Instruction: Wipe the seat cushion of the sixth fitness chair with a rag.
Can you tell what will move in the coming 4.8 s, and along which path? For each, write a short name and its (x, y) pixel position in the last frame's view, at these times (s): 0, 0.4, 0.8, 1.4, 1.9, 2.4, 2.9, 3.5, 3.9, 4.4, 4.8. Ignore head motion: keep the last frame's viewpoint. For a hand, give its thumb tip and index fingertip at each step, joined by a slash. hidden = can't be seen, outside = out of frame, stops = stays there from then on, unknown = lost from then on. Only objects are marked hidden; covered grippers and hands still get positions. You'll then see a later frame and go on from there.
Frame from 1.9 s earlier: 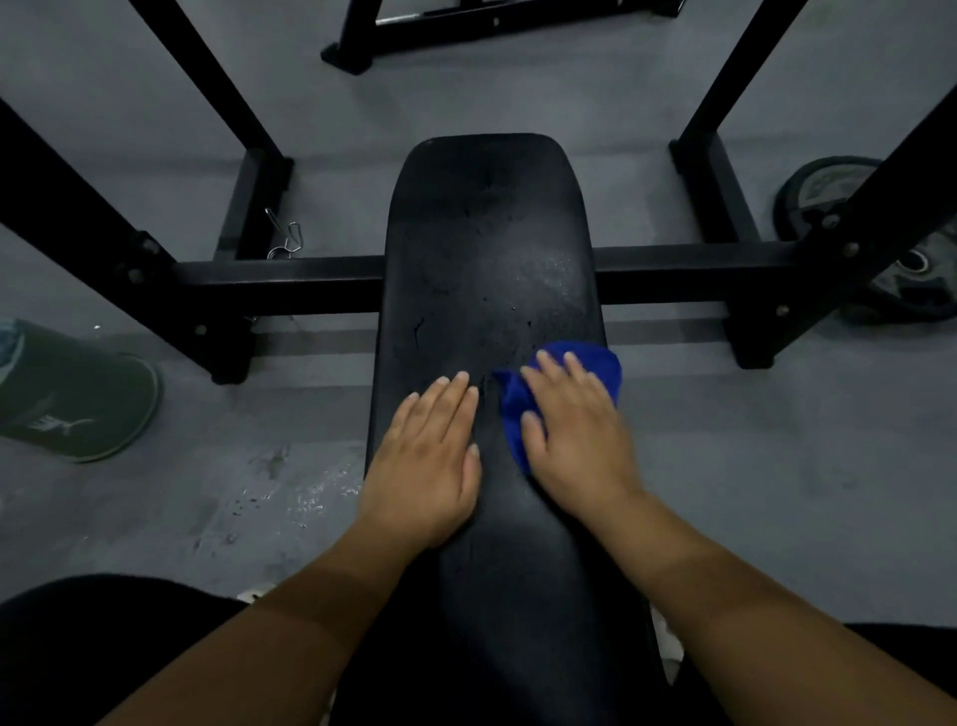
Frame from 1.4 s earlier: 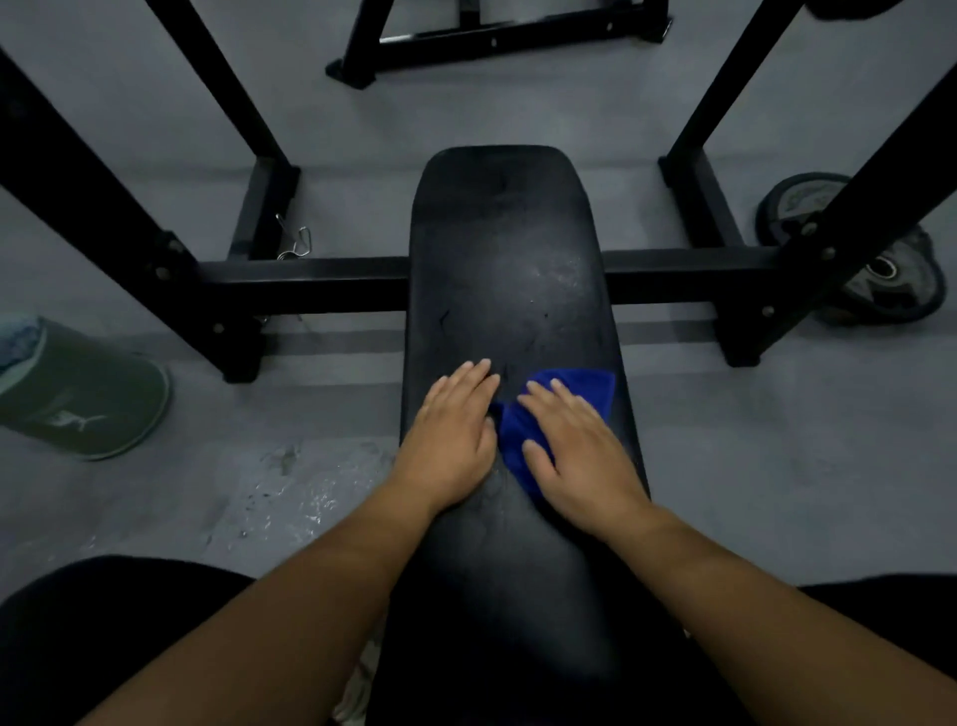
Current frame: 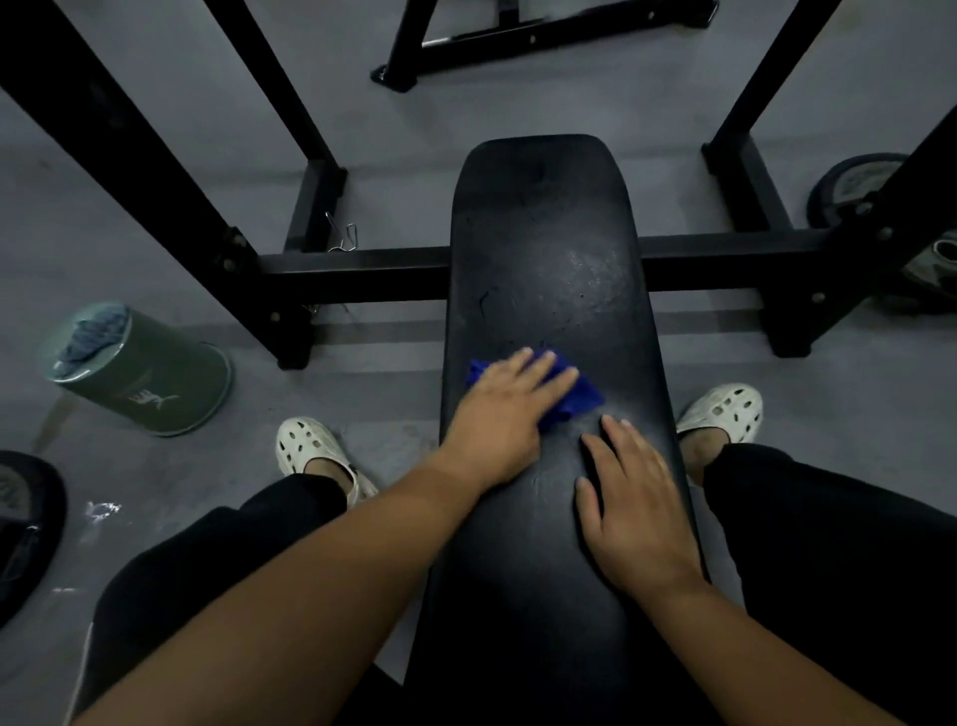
blue cleaning rag: (538, 392) (542, 417) (529, 384) (527, 323) (556, 356) (589, 297) (572, 332) (582, 259) (570, 272) (558, 286) (549, 248)
left hand: (530, 424)/(563, 375) (546, 455)/(554, 415) (532, 425)/(540, 388) (546, 350)/(547, 321) (523, 339)/(534, 271) (516, 331)/(504, 299) (511, 334)/(504, 302) (513, 331)/(506, 300) (513, 331)/(502, 297) (515, 349)/(514, 293) (566, 266)/(552, 237)
right hand: (586, 483)/(592, 441) (586, 483)/(591, 444) (581, 417)/(588, 379) (569, 393)/(575, 356) (590, 334)/(600, 304) (558, 290)/(574, 262) (550, 351)/(539, 318) (549, 258)/(579, 236) (534, 275)/(544, 239) (567, 321)/(588, 284) (579, 293)/(584, 258)

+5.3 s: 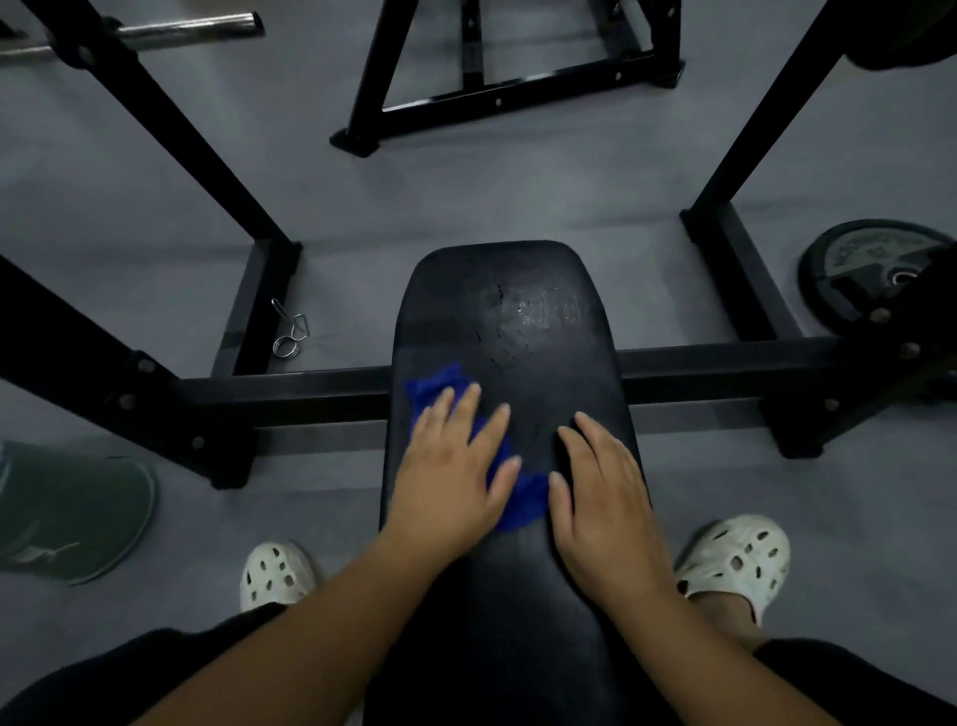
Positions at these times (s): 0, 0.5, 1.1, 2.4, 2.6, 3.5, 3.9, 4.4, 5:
blue cleaning rag: (473, 446) (440, 424) (514, 472) (501, 389) (512, 414) (473, 357) (491, 304) (488, 331) (527, 308)
left hand: (510, 460)/(495, 407) (464, 435)/(459, 370) (525, 450)/(515, 351) (463, 411)/(454, 364) (495, 411)/(486, 353) (495, 407)/(489, 359) (507, 345)/(503, 308) (444, 318)/(434, 278) (449, 334)/(436, 304)
right hand: (558, 475)/(565, 436) (549, 478)/(557, 440) (565, 450)/(566, 405) (490, 357)/(479, 340) (561, 407)/(557, 376) (535, 402)/(537, 366) (524, 383)/(526, 348) (496, 316)/(516, 266) (517, 314)/(515, 292)

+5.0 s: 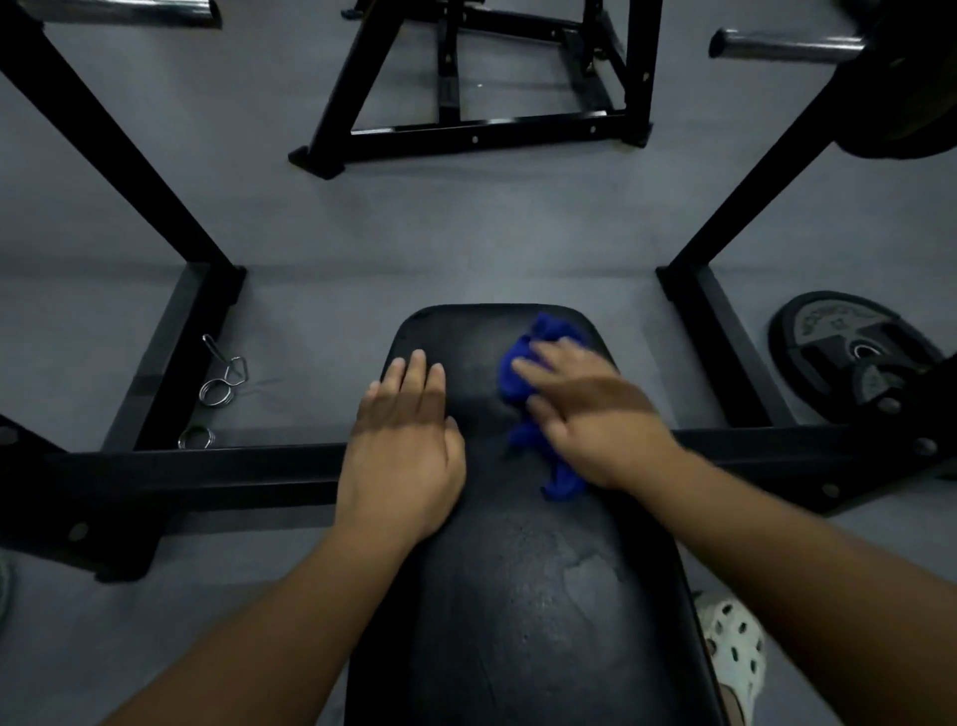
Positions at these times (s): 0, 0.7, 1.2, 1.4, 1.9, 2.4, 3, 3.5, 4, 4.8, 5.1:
blue cleaning rag: (541, 392) (614, 599) (578, 691) (606, 689) outside outside outside outside outside outside outside
left hand: (445, 424)/(426, 378) (480, 580)/(461, 507) (477, 706)/(457, 597) outside/(436, 642) outside/(404, 665) outside outside/(471, 704) outside/(418, 713) outside outside outside
right hand: (532, 402)/(523, 368) (611, 627)/(589, 552) outside/(546, 654) outside/(584, 625) outside/(439, 686) outside outside outside outside outside outside

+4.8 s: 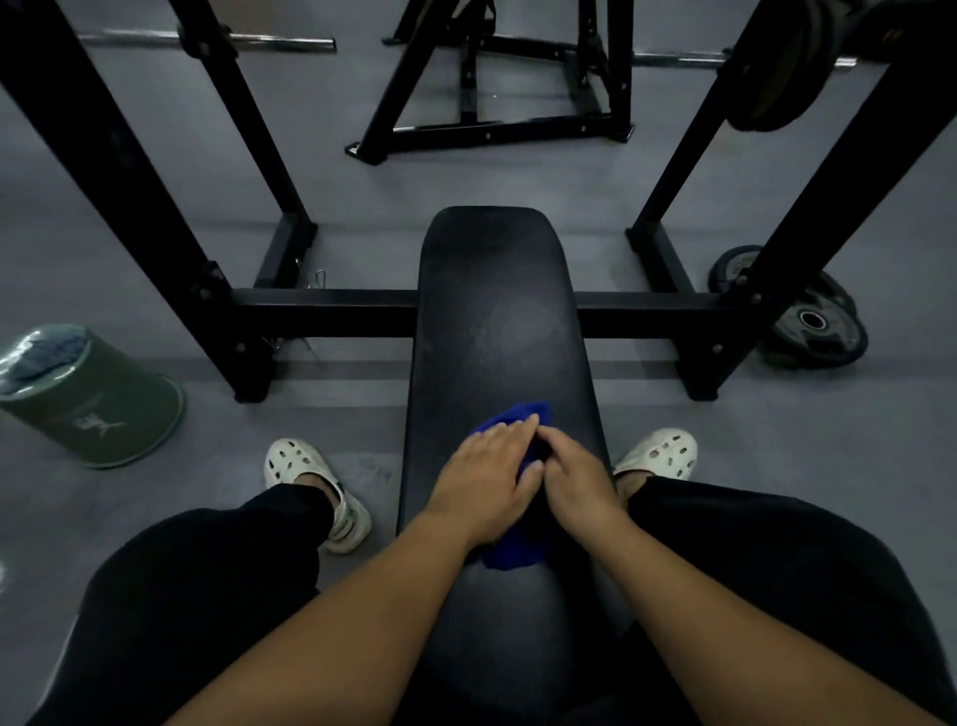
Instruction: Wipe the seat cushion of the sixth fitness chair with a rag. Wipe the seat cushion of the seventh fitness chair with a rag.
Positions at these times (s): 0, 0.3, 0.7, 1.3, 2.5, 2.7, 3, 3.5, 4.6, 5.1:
blue cleaning rag: (516, 486) (455, 471) (459, 394) (470, 531) (494, 518) (444, 568) (570, 537) (572, 496) hidden hidden
left hand: (540, 462)/(531, 415) (470, 482)/(454, 423) (513, 398)/(495, 358) (512, 607)/(523, 531) (425, 539)/(436, 478) (382, 587)/(398, 518) (442, 609)/(458, 524) (499, 546)/(487, 465) unknown
right hand: (551, 463)/(527, 429) (535, 485)/(538, 447) (535, 485)/(534, 446) (551, 464)/(544, 435) (445, 526)/(480, 477) (419, 633)/(410, 575) (569, 571)/(557, 540) (583, 522)/(569, 485) unknown

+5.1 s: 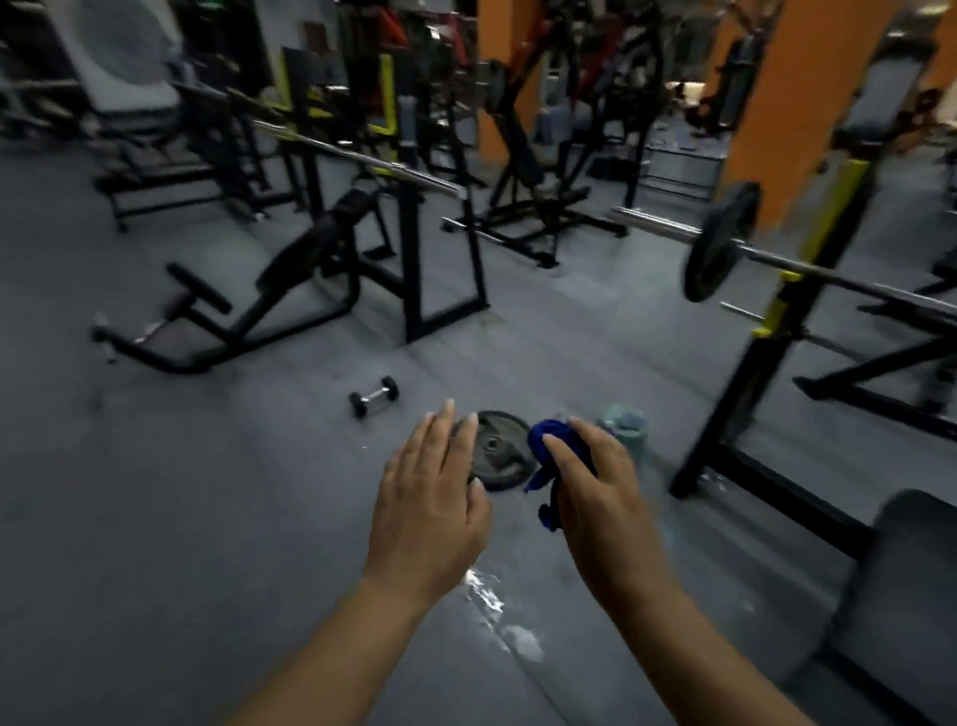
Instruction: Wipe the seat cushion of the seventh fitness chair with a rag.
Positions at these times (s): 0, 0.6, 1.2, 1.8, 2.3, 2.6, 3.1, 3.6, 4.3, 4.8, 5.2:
blue cleaning rag: (556, 457) (190, 303) (9, 236) outside (21, 187) (58, 177) (105, 183) (83, 178) (91, 183) (117, 189) (159, 196)
left hand: (476, 480)/(469, 411) (102, 307)/(91, 263) outside outside outside (30, 175)/(42, 166) (78, 176)/(95, 170) (65, 175)/(85, 171) (79, 169)/(97, 166) (113, 177)/(130, 175) (155, 178)/(172, 180)
right hand: (557, 515)/(552, 439) (194, 328)/(176, 280) (27, 264)/outside (0, 210)/outside (28, 196)/(19, 179) (60, 185)/(59, 171) (104, 190)/(108, 179) (80, 182)/(88, 172) (87, 188)/(94, 178) (111, 191)/(120, 186) (153, 198)/(162, 195)

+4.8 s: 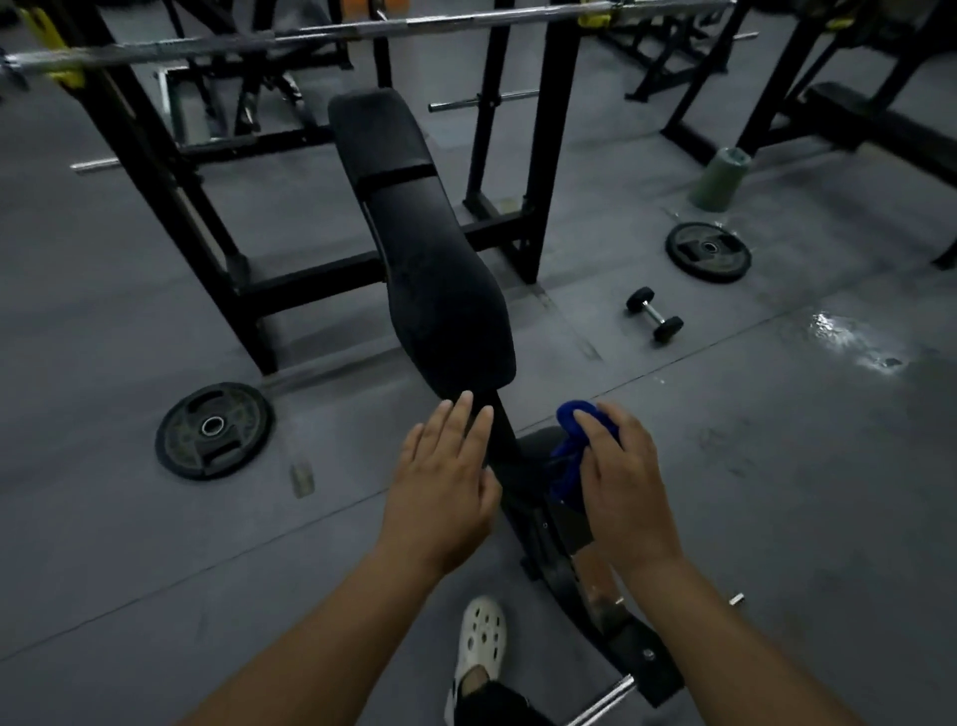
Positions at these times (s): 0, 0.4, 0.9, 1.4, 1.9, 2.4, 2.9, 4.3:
blue cleaning rag: (579, 442) (579, 342) (554, 366) (565, 433) (551, 435) (533, 434) (530, 434) (397, 55)
left hand: (487, 466)/(484, 401) (480, 343)/(482, 308) (503, 354)/(515, 339) (533, 427)/(541, 417) (520, 435)/(523, 419) (507, 436)/(507, 420) (514, 437)/(511, 428) (368, 64)/(355, 40)
right hand: (589, 460)/(588, 417) (584, 359)/(586, 331) (555, 365)/(563, 355) (537, 434)/(547, 443) (537, 437)/(545, 434) (517, 442)/(519, 438) (527, 436)/(523, 439) (413, 85)/(405, 44)

